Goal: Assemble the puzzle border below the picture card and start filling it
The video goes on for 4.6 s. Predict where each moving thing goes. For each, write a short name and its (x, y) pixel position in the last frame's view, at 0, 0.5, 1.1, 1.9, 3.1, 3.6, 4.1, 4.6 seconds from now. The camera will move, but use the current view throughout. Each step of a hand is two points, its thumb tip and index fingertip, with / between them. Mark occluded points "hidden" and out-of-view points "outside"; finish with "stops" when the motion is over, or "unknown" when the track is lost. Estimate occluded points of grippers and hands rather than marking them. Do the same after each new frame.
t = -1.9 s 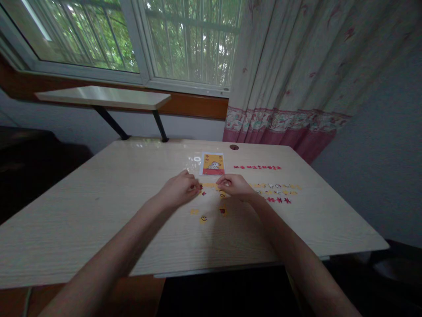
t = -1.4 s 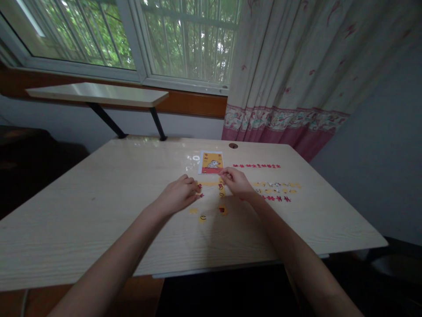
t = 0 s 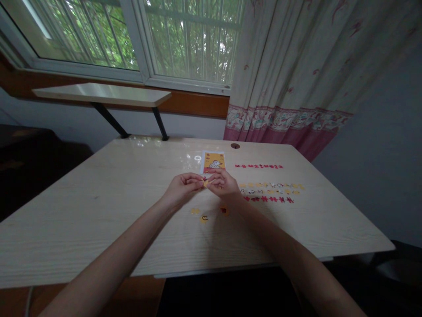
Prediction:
yellow puzzle piece with small red mark: (204, 179) (205, 180) (205, 180) hidden (201, 195) stops
plain yellow puzzle piece: (206, 183) (207, 184) (201, 182) (189, 183) hidden hidden hidden (193, 191)
left hand: (205, 184)/(202, 181) (206, 185)/(203, 181) (205, 186)/(202, 178) (192, 180)/(181, 173) unknown
right hand: (206, 185)/(208, 173) (207, 185)/(208, 173) (204, 186)/(207, 176) (213, 182)/(210, 180) (227, 180)/(225, 181) (228, 178)/(226, 180) (208, 198)/(203, 195) (206, 200)/(200, 201)

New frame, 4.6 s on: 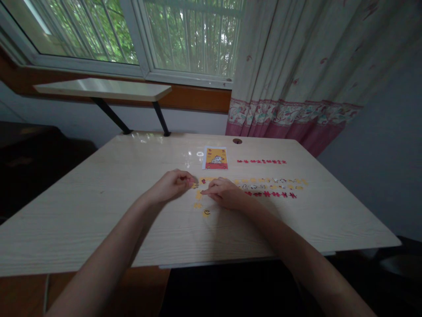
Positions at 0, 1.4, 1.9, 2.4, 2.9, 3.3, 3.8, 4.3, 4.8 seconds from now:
plain yellow puzzle piece: (195, 186) (177, 185) (179, 179) (181, 174) (190, 182) (176, 178) (177, 178) (179, 177) (181, 176)
left hand: (193, 184)/(194, 187) (179, 187)/(177, 184) (179, 184)/(173, 185) (187, 175)/(184, 175) (191, 184)/(190, 183) (179, 178)/(176, 179) (178, 180)/(177, 179) (177, 180)/(175, 183) (184, 176)/(183, 177)
right hand: (209, 195)/(202, 195) (210, 195)/(203, 194) (210, 194)/(203, 194) (211, 193)/(203, 193) (207, 220)/(209, 210) (206, 218)/(207, 209) (207, 215)/(206, 210) (213, 214)/(210, 213) (211, 212)/(204, 212)

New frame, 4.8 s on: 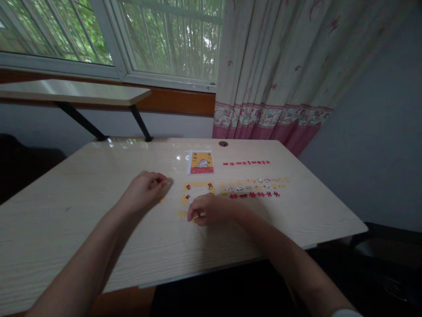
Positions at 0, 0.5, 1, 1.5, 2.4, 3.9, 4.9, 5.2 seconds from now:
yellow puzzle piece with black curve: (195, 217) (192, 189) (189, 190) (190, 188) (191, 190) (197, 194) (200, 193) (206, 188)
plain yellow puzzle piece: (164, 184) (188, 193) (187, 193) hidden hidden hidden hidden hidden
left hand: (167, 184)/(167, 184) (189, 196)/(188, 198) (188, 193)/(187, 197) unknown
right hand: (197, 219)/(189, 221) (189, 190)/(188, 186) (188, 192)/(188, 186) (191, 192)/(191, 185) (192, 195)/(192, 190) (199, 198)/(199, 194) (204, 196)/(203, 192) (208, 191)/(208, 187)

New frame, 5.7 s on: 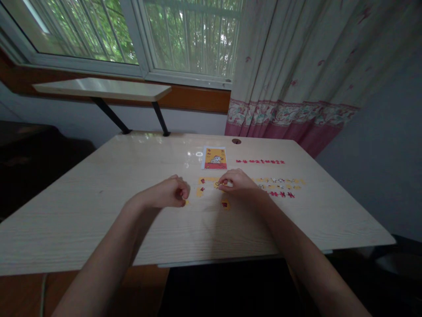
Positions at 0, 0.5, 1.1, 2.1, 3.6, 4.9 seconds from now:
yellow puzzle piece with small red mark: (202, 189) (202, 189) (203, 189) (202, 181) (211, 179) (195, 192)
yellow puzzle piece with black curve: (217, 185) (211, 194) (206, 201) stops
plain yellow puzzle piece: (200, 194) (200, 194) (199, 192) (201, 187) (207, 181) (172, 173)
left hand: (181, 201)/(183, 202) (195, 191)/(196, 190) (199, 196)/(200, 190) (203, 186)/(198, 185) (205, 186)/(202, 181) (170, 175)/(170, 175)
right hand: (219, 188)/(220, 185) (215, 198)/(213, 194) (209, 205)/(209, 201) (219, 181)/(218, 182) (213, 180)/(213, 182) (222, 174)/(222, 177)

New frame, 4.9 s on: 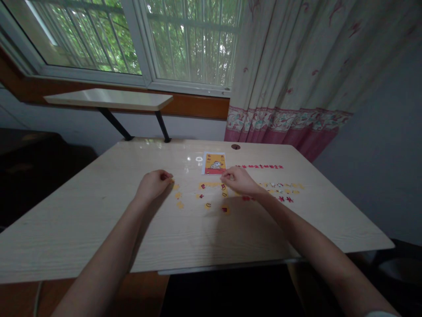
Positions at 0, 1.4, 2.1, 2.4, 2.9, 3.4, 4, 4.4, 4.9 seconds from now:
yellow puzzle piece with small red mark: (201, 196) (201, 196) (201, 196) (201, 196) (201, 196) (193, 199) (198, 206) (200, 209) (202, 212)
yellow puzzle piece with large red patch: (225, 210) (226, 204) (225, 203) (225, 203) (225, 204) (225, 204) (225, 207) (225, 208) (218, 204)
left hand: (171, 181)/(171, 180) (190, 196)/(191, 199) (190, 196)/(190, 198) (190, 196)/(190, 198) (190, 196)/(190, 198) (188, 198)/(190, 197) (195, 204)/(197, 208) (203, 209)/(209, 210) (197, 196)/(201, 200)
right hand: (222, 179)/(222, 182) (228, 204)/(230, 203) (228, 207)/(229, 204) (228, 207)/(228, 204) (228, 209)/(228, 205) (229, 208)/(228, 204) (230, 207)/(224, 207) (226, 214)/(228, 208) (221, 204)/(218, 205)

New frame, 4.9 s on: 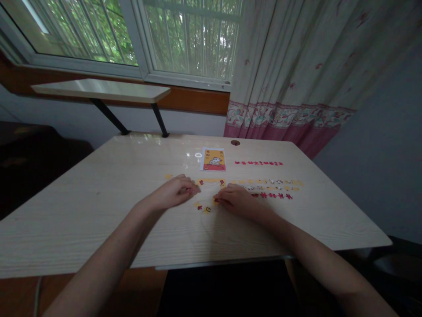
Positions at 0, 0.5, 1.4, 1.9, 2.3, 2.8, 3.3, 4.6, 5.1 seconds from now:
yellow puzzle piece with small red mark: (200, 208) (200, 208) (199, 207) (199, 207) (199, 208) (216, 192) hidden (222, 183) (222, 183)
yellow puzzle piece with black curve: (208, 210) (208, 210) (215, 211) (220, 197) (224, 187) (230, 181) (225, 184) stops
yellow puzzle piece with large red patch: (216, 200) (205, 197) hidden hidden hidden hidden hidden hidden hidden
left hand: (195, 192)/(199, 196) (196, 198)/(206, 202) (200, 208)/(200, 210) (198, 208)/(198, 208) (199, 209)/(198, 209) (216, 197)/(217, 195) unknown
right hand: (219, 201)/(216, 202) (217, 206)/(210, 202) (219, 214)/(214, 208) (224, 209)/(223, 207) (223, 192)/(225, 187) (228, 182)/(229, 179) (225, 184)/(231, 185) (222, 187)/(228, 185) (221, 190)/(228, 189)

